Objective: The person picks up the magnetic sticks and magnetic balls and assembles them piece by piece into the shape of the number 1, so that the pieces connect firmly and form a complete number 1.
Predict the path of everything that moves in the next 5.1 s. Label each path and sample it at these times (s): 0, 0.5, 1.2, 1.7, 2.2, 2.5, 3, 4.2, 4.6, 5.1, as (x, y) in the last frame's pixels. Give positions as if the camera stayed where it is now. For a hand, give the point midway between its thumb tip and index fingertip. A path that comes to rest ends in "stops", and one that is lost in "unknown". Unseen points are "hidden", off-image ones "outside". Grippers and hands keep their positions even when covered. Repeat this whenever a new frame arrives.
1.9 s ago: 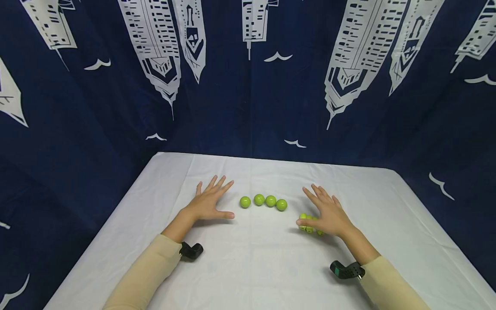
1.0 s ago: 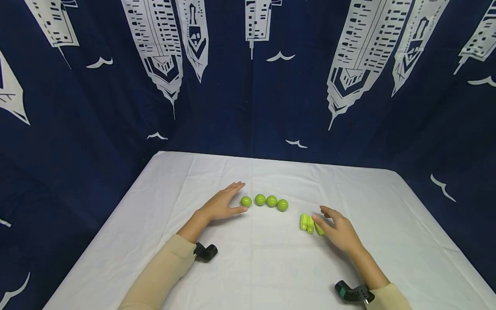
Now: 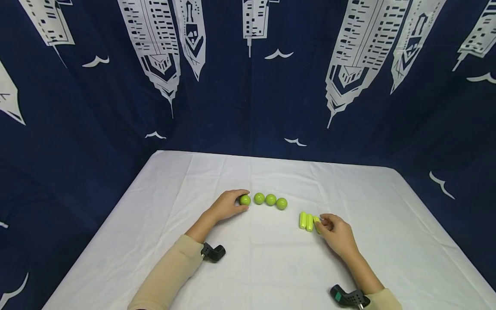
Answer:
lime green magnetic stick: (318, 225) (318, 223) (320, 223) (319, 218) (306, 211) (294, 209) (273, 208) (251, 212) (247, 212) (244, 211)
right hand: (324, 220) (323, 222) (326, 223) (325, 218) (311, 211) (300, 209) (279, 209) (257, 211) (253, 213) (250, 212)

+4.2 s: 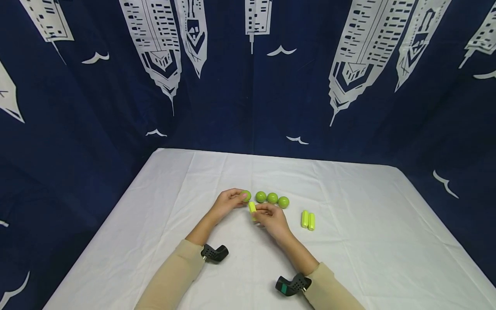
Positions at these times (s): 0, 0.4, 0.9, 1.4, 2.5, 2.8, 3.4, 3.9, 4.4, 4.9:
left hand: (252, 194) (252, 194) (251, 193) (251, 194) (252, 195) (252, 194) (252, 193) (251, 198) (255, 205) (256, 206)

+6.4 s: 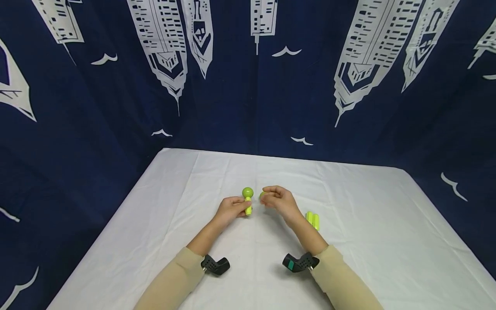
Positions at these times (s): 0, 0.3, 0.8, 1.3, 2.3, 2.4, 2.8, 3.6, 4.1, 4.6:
green magnetic ball: (263, 196) (263, 196) (263, 196) (263, 196) (266, 196) (266, 196) (265, 191) (264, 194) (262, 204) (260, 213)
right hand: (268, 193) (271, 178) (272, 184) (268, 193) (269, 197) (269, 196) (268, 192) (268, 195) (266, 206) (263, 215)

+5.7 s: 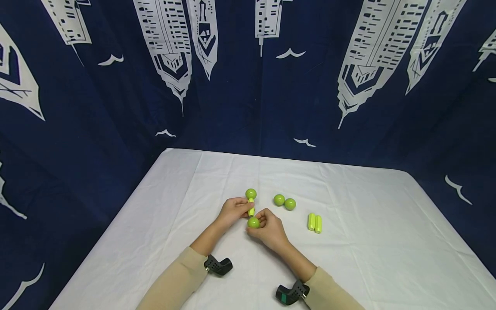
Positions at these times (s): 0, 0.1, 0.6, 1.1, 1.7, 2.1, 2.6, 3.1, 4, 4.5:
green magnetic ball: (253, 223) (254, 223) (253, 223) (252, 221) (252, 222) (253, 220) (255, 216) (257, 214) (259, 216) (254, 208)
lime green magnetic stick: (251, 208) (251, 208) (252, 207) (252, 208) (252, 207) (252, 206) (254, 206) (255, 204) (255, 204) (252, 198)
left hand: (258, 205) (258, 205) (258, 205) (258, 205) (258, 205) (258, 204) (258, 206) (261, 212) (264, 215) (260, 206)
right hand: (257, 225) (256, 225) (256, 224) (256, 223) (256, 224) (257, 221) (258, 217) stops

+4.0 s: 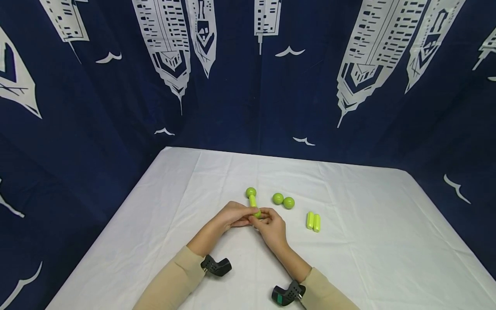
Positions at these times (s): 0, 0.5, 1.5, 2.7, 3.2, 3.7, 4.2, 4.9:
green magnetic ball: (257, 214) (252, 207) stops
left hand: (263, 213) (259, 205) stops
right hand: (260, 213) (259, 213) (266, 210) (331, 210) (330, 215) (325, 218) (324, 225) (327, 223)

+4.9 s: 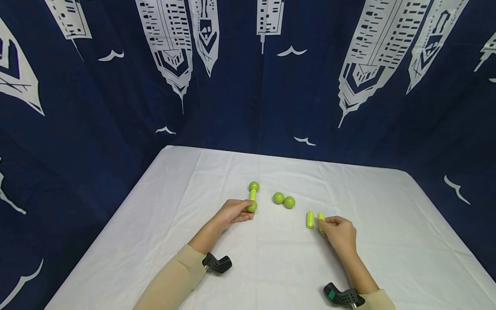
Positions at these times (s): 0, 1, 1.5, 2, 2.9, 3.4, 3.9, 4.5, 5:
lime green magnetic stick: (321, 222) (297, 221) (280, 219) (273, 221) (254, 222) (252, 221) stops
right hand: (328, 222) (303, 220) (287, 219) (277, 219) (259, 222) (257, 221) (257, 221) (253, 225) (252, 223)

